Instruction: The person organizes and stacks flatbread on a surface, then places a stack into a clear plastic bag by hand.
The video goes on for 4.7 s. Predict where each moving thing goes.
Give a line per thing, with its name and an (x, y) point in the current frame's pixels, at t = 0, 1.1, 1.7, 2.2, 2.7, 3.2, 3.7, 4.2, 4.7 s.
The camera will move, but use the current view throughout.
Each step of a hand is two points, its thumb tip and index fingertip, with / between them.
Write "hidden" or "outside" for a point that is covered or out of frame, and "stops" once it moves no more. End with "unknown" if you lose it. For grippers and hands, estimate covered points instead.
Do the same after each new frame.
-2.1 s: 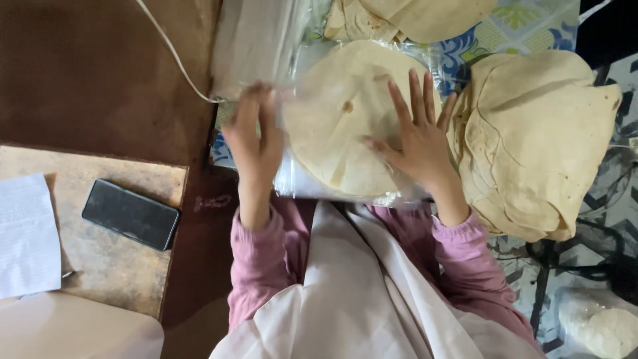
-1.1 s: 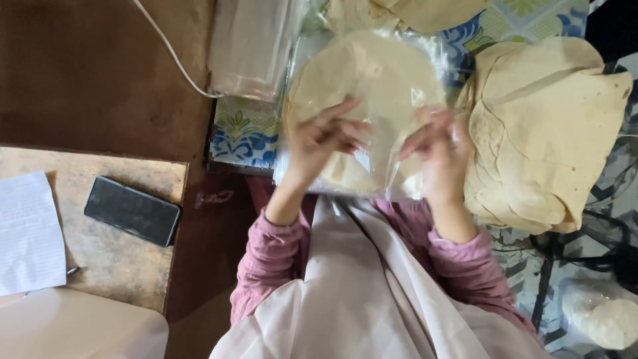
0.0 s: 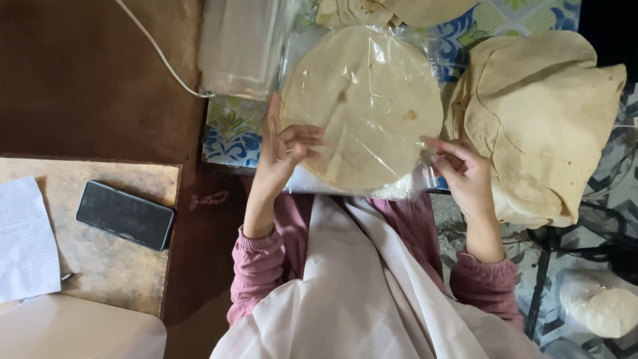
round pale flatbread: (548, 132) (548, 132) (548, 132) (548, 136) (633, 146) (430, 275) (363, 95) (367, 98) (360, 104)
left hand: (311, 146)/(271, 95) (277, 132)/(264, 110) (368, 120)/(334, 67) (368, 119)/(336, 68) (360, 113)/(332, 65) (353, 216)/(362, 186) (303, 87)/(297, 87) (317, 118)/(282, 72) (316, 141)/(274, 87)
right hand: (435, 157)/(432, 141) (442, 134)/(440, 115) (384, 108)/(411, 65) (502, 98)/(514, 87) (601, 156)/(585, 153) (528, 233)/(490, 227) (418, 85)/(420, 65) (415, 102)/(436, 48) (405, 128)/(427, 70)

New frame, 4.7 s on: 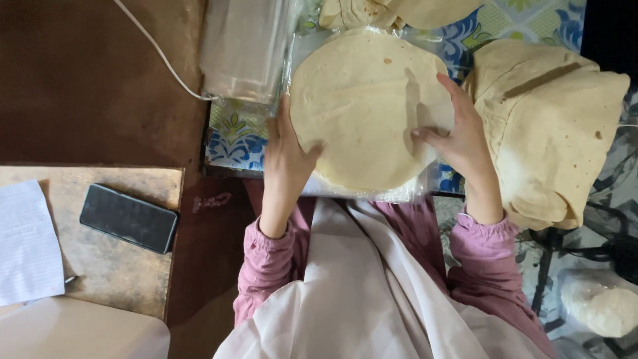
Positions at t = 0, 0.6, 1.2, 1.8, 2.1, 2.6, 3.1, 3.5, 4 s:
round pale flatbread: (369, 108) (370, 107) (354, 111) stops
clear plastic sheet: hidden hidden hidden hidden hidden (248, 4) (242, 18) (239, 14) (226, 28)
left hand: (325, 146)/(283, 92) (371, 130)/(360, 84) (360, 114)/(349, 86) (348, 114)/(316, 71) (311, 96)/(294, 65) (228, 65)/(209, 39) (235, 61)/(233, 55) (237, 34)/(207, 15) (261, 56)/(250, 54)
right hand: (415, 134)/(439, 76) (390, 122)/(387, 80) (370, 109)/(361, 80) (387, 103)/(393, 66) (394, 94)/(403, 59) (392, 92)/(402, 57) (389, 91)/(400, 56) (368, 88)/(369, 43) (252, 50)/(252, 41)

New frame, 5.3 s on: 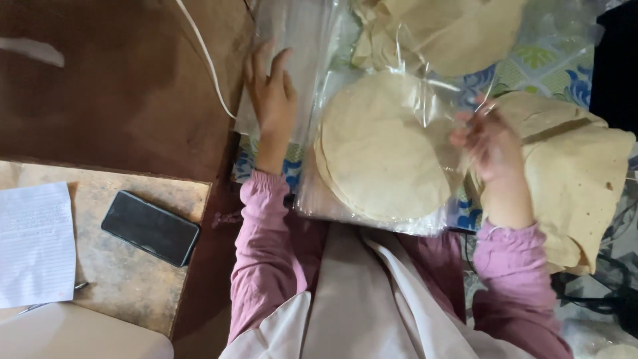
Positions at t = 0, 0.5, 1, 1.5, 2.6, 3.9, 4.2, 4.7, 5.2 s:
clear plastic sheet: (444, 85) (394, 127) (390, 140) (386, 144) (381, 148) (386, 140) (385, 141) (406, 146) (406, 146)
left hand: (288, 75)/(291, 54) (339, 116)/(332, 106) (329, 139)/(316, 131) (318, 143)/(311, 141) (310, 183)/(308, 178) (330, 107)/(323, 99) (323, 100)/(317, 83) (271, 75)/(267, 58) (298, 73)/(297, 53)
right hand: (492, 106)/(476, 97) (455, 139)/(489, 107) (436, 169)/(439, 141) (436, 180)/(438, 153) (449, 209)/(449, 174) (392, 147)/(435, 106) (392, 147)/(433, 107) (395, 144)/(432, 106) (521, 159)/(563, 144)

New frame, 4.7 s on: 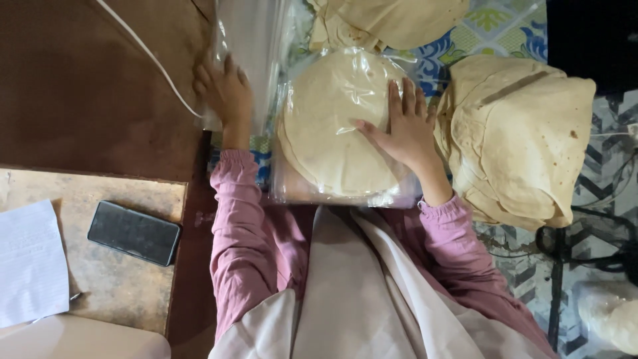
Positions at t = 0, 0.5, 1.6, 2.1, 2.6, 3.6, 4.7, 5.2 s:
flatbread with large brown spots: (528, 142) (528, 142) (541, 140) (541, 142) (552, 146) (408, 221) (364, 114) (364, 118)
left hand: (232, 68)/(226, 51) (252, 62)/(247, 42) (382, 137)/(378, 93) (382, 136)/(379, 94) (380, 136)/(377, 93) (366, 201)/(375, 155) (308, 128)/(287, 101) (306, 134)/(289, 111)
right hand: (361, 122)/(395, 79) (492, 122)/(532, 101) (510, 130)/(523, 130) (518, 122)/(527, 115) (573, 142)/(577, 139) (468, 201)/(463, 193) (419, 137)/(423, 102) (415, 139)/(407, 125)

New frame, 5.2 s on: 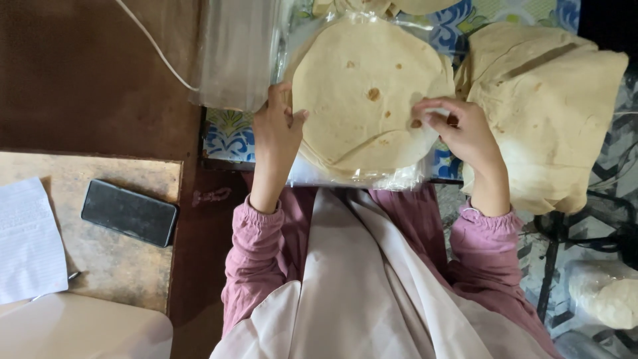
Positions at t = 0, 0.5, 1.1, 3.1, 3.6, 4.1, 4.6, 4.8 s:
flatbread with large brown spots: (371, 95) (397, 52) (428, 1) stops
flatbread with small brown speckles: (553, 125) (553, 125) (553, 125) outside (416, 177) (367, 103) (356, 102) (360, 102)
left hand: (306, 111)/(288, 85) (366, 121)/(354, 77) (299, 84)/(287, 54) (378, 145)/(361, 90) (336, 180)/(341, 175) (308, 91)/(293, 97) (322, 111)/(290, 67) (320, 112)/(294, 72)

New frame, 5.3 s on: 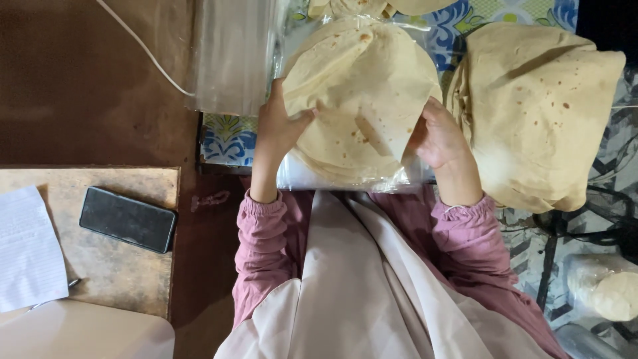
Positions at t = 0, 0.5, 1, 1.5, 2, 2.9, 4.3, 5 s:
flatbread with small brown speckles: (359, 98) (359, 100) (384, 68) (363, 96) (359, 95) (357, 108) stops
clear plastic sheet: hidden hidden hidden hidden hidden (232, 46) (364, 171) (372, 61)
left hand: (317, 110)/(290, 74) (315, 110)/(292, 76) (303, 61)/(302, 46) (304, 114)/(276, 88) (301, 127)/(265, 82) (234, 82)/(205, 50) (273, 173)/(275, 172) (322, 126)/(325, 123)
right hand: (412, 98)/(397, 89) (417, 99)/(407, 95) (527, 17)/(501, 6) (432, 114)/(445, 93) (427, 119)/(432, 102) (372, 117)/(378, 80) (454, 158)/(453, 132) (468, 84)/(566, 11)

